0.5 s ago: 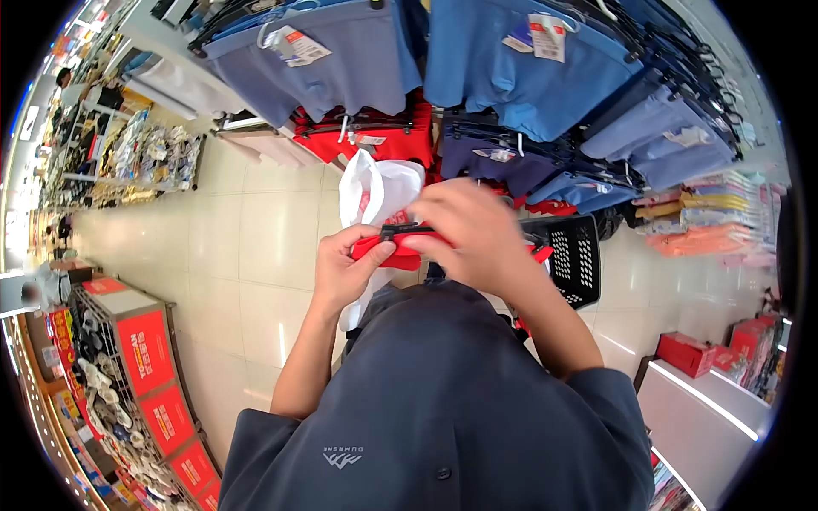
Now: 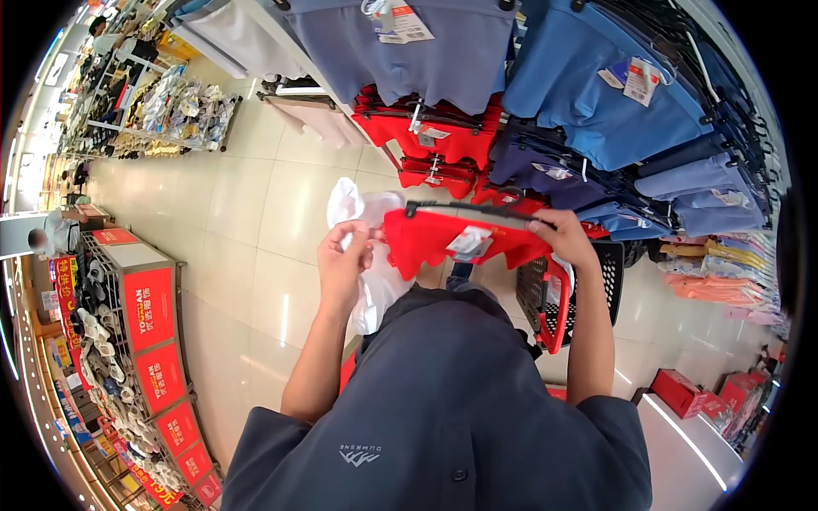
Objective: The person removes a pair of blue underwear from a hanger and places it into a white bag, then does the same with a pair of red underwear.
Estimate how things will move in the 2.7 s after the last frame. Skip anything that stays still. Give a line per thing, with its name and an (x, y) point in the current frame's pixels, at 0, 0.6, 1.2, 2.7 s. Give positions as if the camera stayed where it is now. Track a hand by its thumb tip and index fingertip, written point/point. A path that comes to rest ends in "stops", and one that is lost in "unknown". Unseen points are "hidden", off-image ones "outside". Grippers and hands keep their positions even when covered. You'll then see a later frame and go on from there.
red underwear on black clip hanger: (465, 239) (420, 140) stops
white plastic bag with red print: (368, 243) (295, 214) (323, 221) (241, 222)
black shopping basket with red handle: (562, 289) (562, 289) (562, 289) (539, 282)
left hand: (365, 224)/(368, 228) (294, 217)/(303, 209) (312, 208)/(323, 183) (226, 227)/(231, 238)
right hand: (530, 226)/(532, 225) (457, 146)/(465, 142) (324, 243)/(328, 230) (533, 306)/(540, 311)

